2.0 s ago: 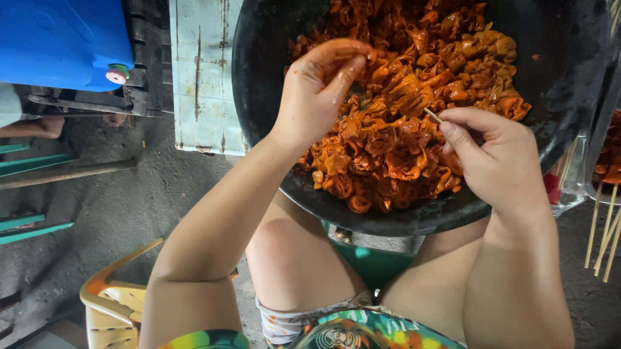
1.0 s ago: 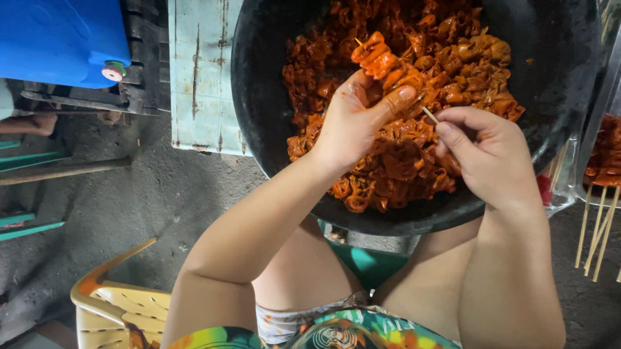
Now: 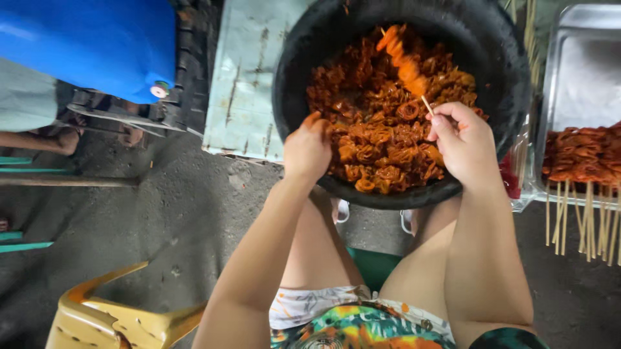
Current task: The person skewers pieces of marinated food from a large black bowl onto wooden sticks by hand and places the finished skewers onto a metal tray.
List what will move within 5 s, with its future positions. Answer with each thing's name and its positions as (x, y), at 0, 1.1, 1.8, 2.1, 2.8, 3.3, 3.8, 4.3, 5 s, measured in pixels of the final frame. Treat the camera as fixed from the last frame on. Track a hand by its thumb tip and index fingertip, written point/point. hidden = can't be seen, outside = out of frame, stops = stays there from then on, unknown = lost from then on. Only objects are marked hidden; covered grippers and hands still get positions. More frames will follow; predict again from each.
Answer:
wooden skewer loaded with marinated food: (408, 71) outside outside hidden hidden hidden hidden hidden hidden
wooden skewer: hidden hidden hidden hidden (518, 120) (452, 70) (386, 102) (378, 108) (364, 95)
orange marinated food piece: hidden hidden hidden hidden hidden hidden (334, 83) (331, 84) (372, 96)
left hand: (327, 129)/(324, 121) (324, 137)/(322, 131) (334, 141)/(336, 131) (331, 144)/(333, 130) (333, 136)/(336, 125) (328, 101)/(336, 95) (327, 81)/(337, 74) (327, 81)/(330, 74) (361, 109)/(370, 72)
right hand: (433, 117)/(429, 116) outside (554, 71)/(558, 55) (516, 54)/(515, 54) (568, 55)/(555, 42) (454, 110)/(448, 95) (422, 124)/(416, 112) (418, 130)/(411, 118) (399, 119)/(395, 109)

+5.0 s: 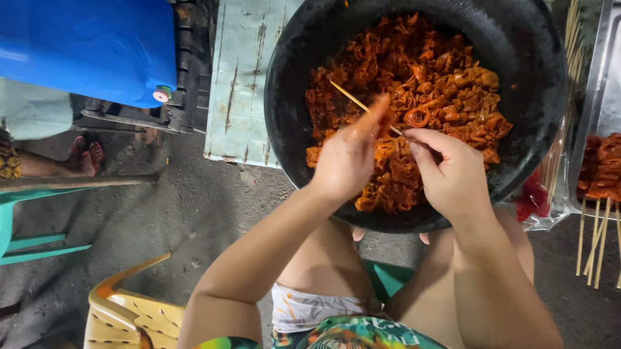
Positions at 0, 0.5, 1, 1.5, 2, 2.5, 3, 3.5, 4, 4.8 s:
wooden skewer: (375, 114) (423, 95) (416, 105) (402, 115) (401, 114) (400, 117) (413, 104) (429, 101) (426, 104) (406, 119)
orange marinated food piece: (383, 118) (432, 107) (425, 113) (414, 121) (409, 122) (410, 123) (427, 116) (439, 114) (435, 116) (416, 127)
orange marinated food piece: hidden hidden (355, 100) (354, 89) (363, 90) (363, 96) (415, 108) (430, 102) (426, 105) (405, 119)
left hand: (370, 131)/(380, 92) (351, 109)/(358, 106) (351, 91)/(361, 86) (347, 82)/(349, 75) (353, 89)/(362, 77) (355, 86)/(361, 80) (361, 84)/(351, 56) (349, 109)/(353, 106) (345, 117)/(355, 108) (352, 93)/(362, 86)
right hand: (415, 144)/(412, 131) (458, 137)/(456, 125) (453, 139)/(449, 127) (444, 146)/(439, 132) (441, 143)/(435, 130) (440, 146)/(434, 134) (455, 142)/(451, 128) (467, 140)/(463, 127) (464, 141)/(460, 129) (447, 147)/(440, 136)

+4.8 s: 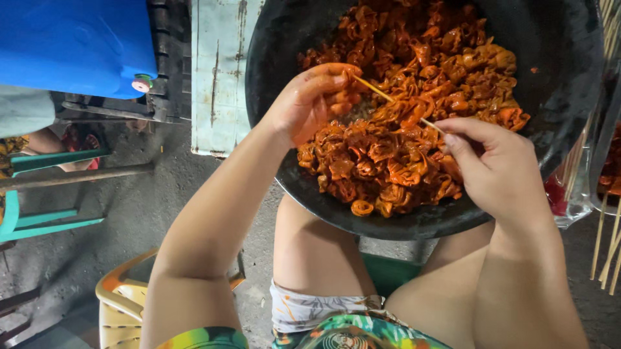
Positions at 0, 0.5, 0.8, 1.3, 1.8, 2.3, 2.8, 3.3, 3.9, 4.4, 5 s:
wooden skewer: (402, 107) (401, 102) (399, 105) (398, 105) (398, 101) (393, 88) (438, 75) (435, 73) (492, 65) (453, 67) (436, 78)
orange marinated food piece: (413, 115) (414, 113) (412, 115) (409, 115) (409, 113) (405, 102) (449, 91) (446, 86) (492, 71) (461, 85) (446, 92)
orange marinated food piece: (401, 107) (402, 104) (400, 106) (399, 106) (398, 102) (396, 87) (438, 76) (436, 72) (491, 50) (453, 67) (434, 76)
orange marinated food piece: (343, 89) (344, 80) (343, 69) (353, 73) (384, 89) (383, 73) (427, 61) (425, 57) (487, 28) (445, 47) (424, 59)
left hand: (340, 80)/(352, 71) (336, 70)/(350, 63) (331, 65)/(337, 56) (351, 80)/(352, 60) (369, 97)/(352, 49) (403, 95)/(394, 70) (389, 130)/(390, 110) (342, 71)/(338, 57) (345, 87)/(349, 71) (354, 61)/(352, 56) (348, 108)/(361, 95)
right hand: (449, 138)/(441, 126) (450, 137)/(445, 121) (448, 139)/(442, 125) (442, 140)/(437, 126) (439, 142)/(434, 126) (435, 134)/(428, 127) (474, 125)/(470, 116) (474, 122)/(469, 114) (496, 111)/(485, 113) (481, 119)/(475, 112) (472, 122)/(468, 108)

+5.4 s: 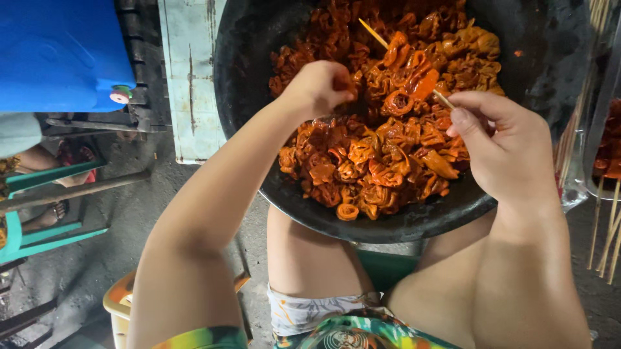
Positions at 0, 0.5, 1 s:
wooden skewer: (411, 70) (401, 80) (399, 75)
orange marinated food piece: (424, 84) (414, 92) (413, 90)
orange marinated food piece: (411, 67) (400, 77) (399, 74)
orange marinated food piece: (398, 50) (387, 62) (385, 59)
orange marinated food piece: (346, 88) (328, 78) hidden
left hand: (347, 99)/(344, 91) (331, 63)/(322, 60) (378, 116)/(349, 120)

